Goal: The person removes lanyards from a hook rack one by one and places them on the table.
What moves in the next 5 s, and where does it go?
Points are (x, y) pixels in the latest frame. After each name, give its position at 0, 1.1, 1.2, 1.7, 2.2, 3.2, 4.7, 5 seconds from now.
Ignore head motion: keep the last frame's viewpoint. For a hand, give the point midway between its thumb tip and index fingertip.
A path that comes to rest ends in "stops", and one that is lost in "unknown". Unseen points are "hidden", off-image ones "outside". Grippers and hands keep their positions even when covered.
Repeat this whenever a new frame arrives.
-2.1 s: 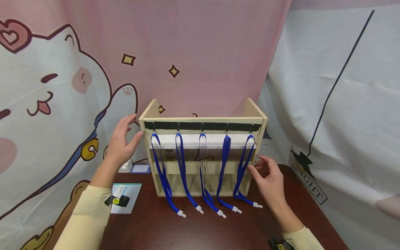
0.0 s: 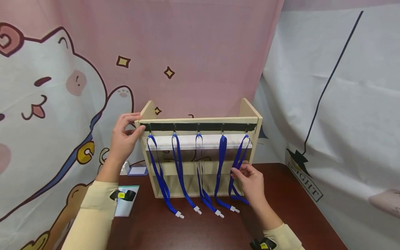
blue lanyard with white clip: (236, 167) (244, 162) (245, 161) (260, 147) (271, 139) (261, 145) (262, 168) (261, 171)
right hand: (239, 170) (249, 159) (251, 157) (268, 139) (282, 126) (269, 134) (267, 162) (265, 167)

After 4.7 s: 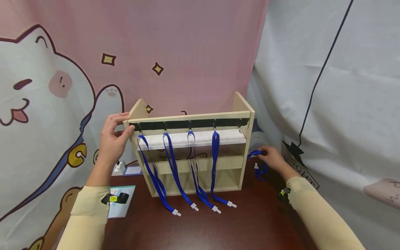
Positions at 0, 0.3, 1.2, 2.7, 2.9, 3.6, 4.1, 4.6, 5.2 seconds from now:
blue lanyard with white clip: (258, 162) (258, 166) (260, 170) stops
blue lanyard with white clip: (214, 167) (214, 167) (214, 167) (214, 167) (214, 167) (215, 165) (221, 164) (225, 159) (229, 156)
right hand: (263, 155) (262, 161) (271, 171) (234, 170) (224, 169) (216, 167) (222, 166) (228, 162) (236, 146)

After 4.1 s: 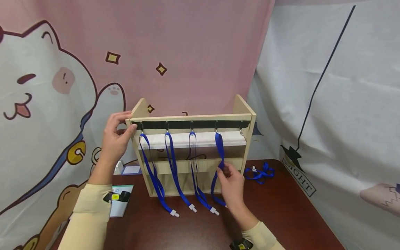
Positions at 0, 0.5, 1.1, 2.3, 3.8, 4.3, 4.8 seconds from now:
blue lanyard with white clip: (221, 165) (226, 161) (230, 157) (264, 171) (288, 167) (292, 180) (288, 188)
right hand: (222, 167) (228, 163) (237, 148) (270, 150) (299, 153) (305, 165) (299, 173)

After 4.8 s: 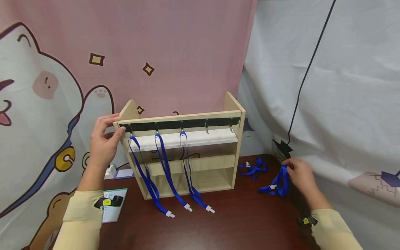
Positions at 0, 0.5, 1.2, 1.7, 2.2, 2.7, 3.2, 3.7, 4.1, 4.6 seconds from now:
blue lanyard with white clip: (279, 183) (274, 185) (270, 188) (268, 189) (268, 194) stops
right hand: (290, 166) (279, 170) (271, 180) (269, 180) (263, 173) (230, 169) (196, 169) (189, 167) stops

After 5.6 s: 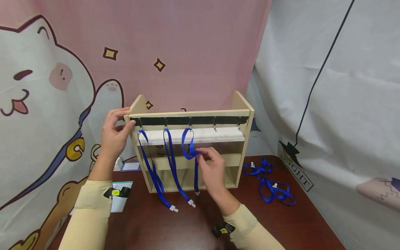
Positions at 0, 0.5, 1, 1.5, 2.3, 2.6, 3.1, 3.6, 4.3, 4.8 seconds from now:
blue lanyard with white clip: (194, 155) (194, 156) (200, 159) (229, 168) (267, 181) (279, 183) (270, 183) (274, 197) (270, 200) (263, 204)
right hand: (201, 152) (203, 141) (209, 144) (237, 152) (279, 164) (290, 166) (281, 168) (282, 181) (272, 184) (267, 194)

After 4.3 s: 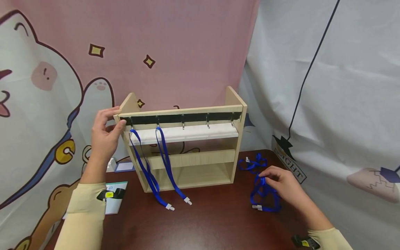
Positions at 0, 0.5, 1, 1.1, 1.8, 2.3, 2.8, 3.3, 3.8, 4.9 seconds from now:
blue lanyard with white clip: (264, 196) (257, 200) (259, 205) stops
right hand: (267, 178) (262, 189) (268, 198) (270, 198) (275, 196) (273, 193) (253, 176) (220, 160) (178, 158) (164, 160)

